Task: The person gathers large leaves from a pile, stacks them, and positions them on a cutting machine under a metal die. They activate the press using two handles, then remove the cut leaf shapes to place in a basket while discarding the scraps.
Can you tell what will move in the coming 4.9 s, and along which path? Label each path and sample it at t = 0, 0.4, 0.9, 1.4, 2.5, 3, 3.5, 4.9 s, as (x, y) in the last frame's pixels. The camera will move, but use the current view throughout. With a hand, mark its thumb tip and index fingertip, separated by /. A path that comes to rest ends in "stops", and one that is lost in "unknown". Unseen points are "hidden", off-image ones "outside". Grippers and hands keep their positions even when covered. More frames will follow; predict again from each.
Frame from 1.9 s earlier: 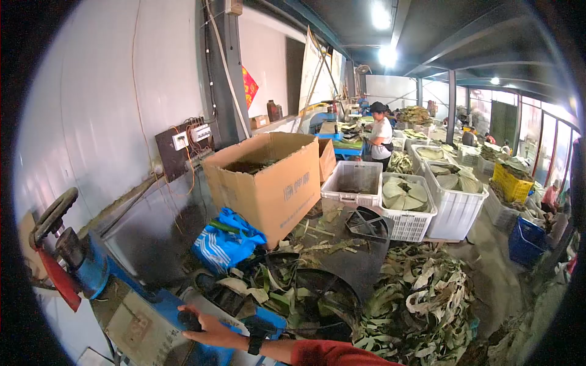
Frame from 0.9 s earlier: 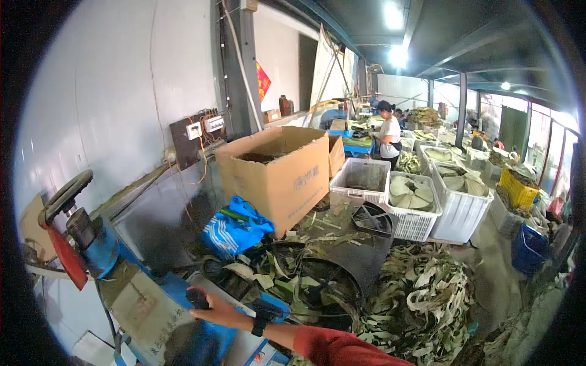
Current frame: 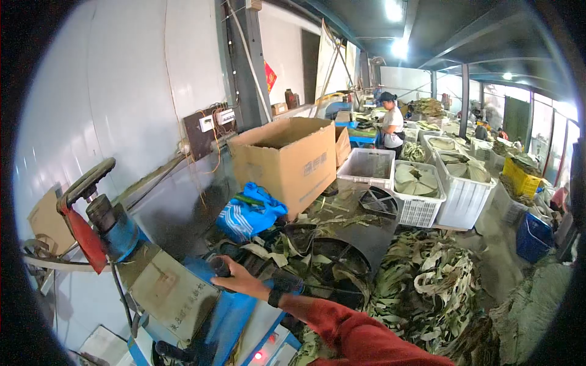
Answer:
blue press swing arm with two handles: (172, 293) (172, 295) (173, 293) (177, 300) (175, 309) (177, 311) (171, 309) (175, 314)
left hand: (164, 363)/(157, 350) (163, 365)/(156, 354) outside (155, 356)/(153, 341) (159, 354)/(146, 341) (161, 357)/(150, 345) (136, 357)/(142, 346) (148, 361)/(139, 346)
right hand: (214, 280)/(214, 259) (214, 278)/(214, 258) (219, 283)/(216, 270) (219, 247)/(208, 256) (209, 276)/(201, 274) (212, 282)/(205, 279) (209, 284)/(199, 287) (210, 295)/(196, 287)

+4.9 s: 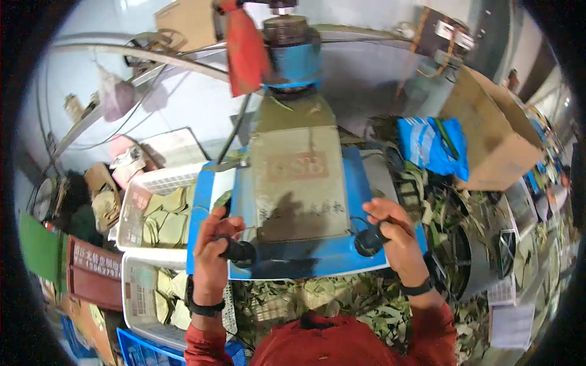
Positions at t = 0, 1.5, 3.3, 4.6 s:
blue press swing arm with two handles: (299, 188) (238, 142) stops
black metal cutting die: (227, 215) (227, 215) (227, 215) (290, 227)
bunch of leaf scraps: (223, 201) (299, 266) (524, 324) hidden
left hand: (222, 241)/(223, 208) (276, 281)/(278, 277) (320, 244)/(316, 226) (326, 260)/(310, 248)
right hand: (384, 227)/(376, 203) (325, 275)/(331, 254) (505, 338)/(503, 337) (318, 229)/(320, 220)

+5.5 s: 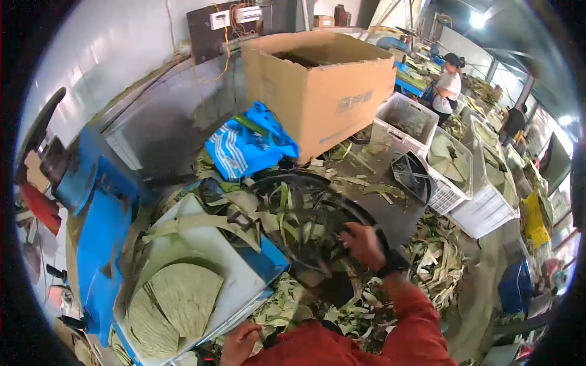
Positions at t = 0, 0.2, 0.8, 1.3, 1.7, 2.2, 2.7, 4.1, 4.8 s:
black metal cutting die: (311, 220) (364, 202) (346, 218) (281, 273) (281, 273) (281, 273) hidden hidden hidden
stack of cut fan-shaped leaves: (176, 304) (176, 304) (196, 298) (212, 301) (171, 311) (195, 321) (180, 349) outside outside
left hand: (257, 331)/(260, 327) (255, 330)/(252, 324) (171, 286)/(160, 267) (152, 310)/(145, 289) (116, 325)/(121, 319) (159, 341)/(143, 321) outside outside outside
right hand: (343, 236)/(347, 230) (386, 212)/(389, 209) (344, 237)/(340, 233) (206, 345)/(208, 332) (166, 351)/(150, 337) (213, 360)/(207, 347) outside/(179, 363) outside outside

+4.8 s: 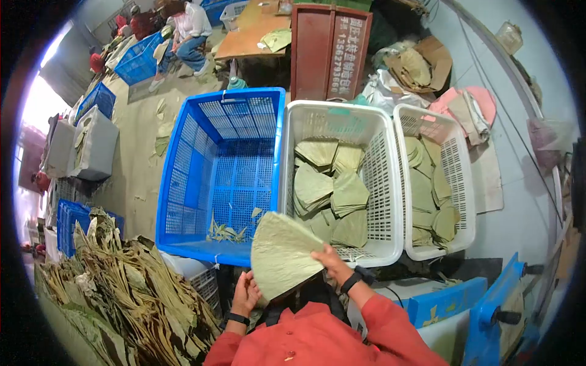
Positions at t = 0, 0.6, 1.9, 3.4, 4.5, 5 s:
stack of cut fan-shaped leaves: (284, 254) (332, 211) hidden hidden hidden hidden
left hand: (243, 273)/(257, 270) (279, 271)/(281, 274) outside unknown
right hand: (312, 253)/(315, 243) (350, 211)/(351, 205) (148, 269)/(145, 263) unknown

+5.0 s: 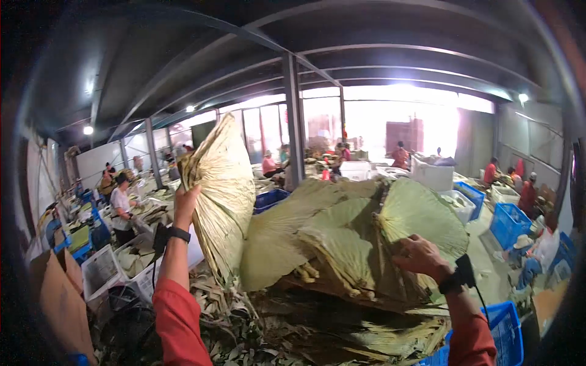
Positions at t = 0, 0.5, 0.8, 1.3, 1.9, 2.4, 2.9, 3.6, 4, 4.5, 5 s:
stack of large uncut leaves: (220, 197) (169, 245) (179, 295) (204, 328) (175, 349) (166, 355) (124, 313) hidden hidden hidden hidden
left hand: (198, 186)/(199, 182) (128, 242)/(128, 236) (136, 291)/(135, 286) (187, 341)/(189, 339) (166, 365)/(164, 362) outside (181, 358)/(162, 348) unknown
right hand: (397, 262)/(401, 246) (401, 261)/(401, 246) (395, 282)/(396, 259) (208, 346)/(198, 326) outside/(181, 362) (167, 365)/(166, 356) (144, 348)/(140, 323) unknown

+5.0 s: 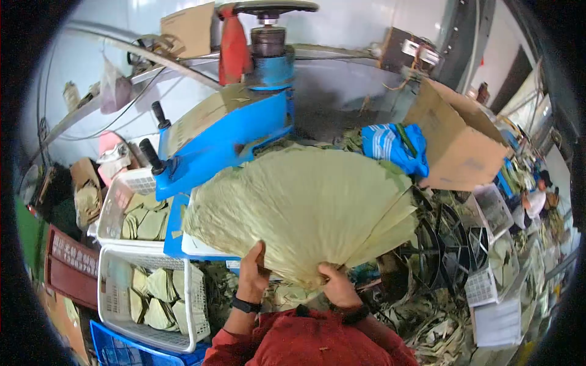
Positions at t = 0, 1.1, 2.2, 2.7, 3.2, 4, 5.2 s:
stack of large uncut leaves: (302, 209) (299, 128) (273, 197) (268, 197) (268, 203) (274, 196) (261, 207)
left hand: (257, 243)/(266, 240) (194, 200)/(216, 182) (224, 214)/(239, 212) (234, 219)/(241, 217) (231, 224)/(237, 224) (209, 217)/(211, 218) (195, 224)/(197, 220)
right hand: (320, 280)/(320, 264) (386, 212)/(370, 195) (266, 221)/(271, 207) (268, 216)/(268, 204) (282, 256)/(271, 229) (283, 251)/(273, 226) (455, 257)/(461, 253)

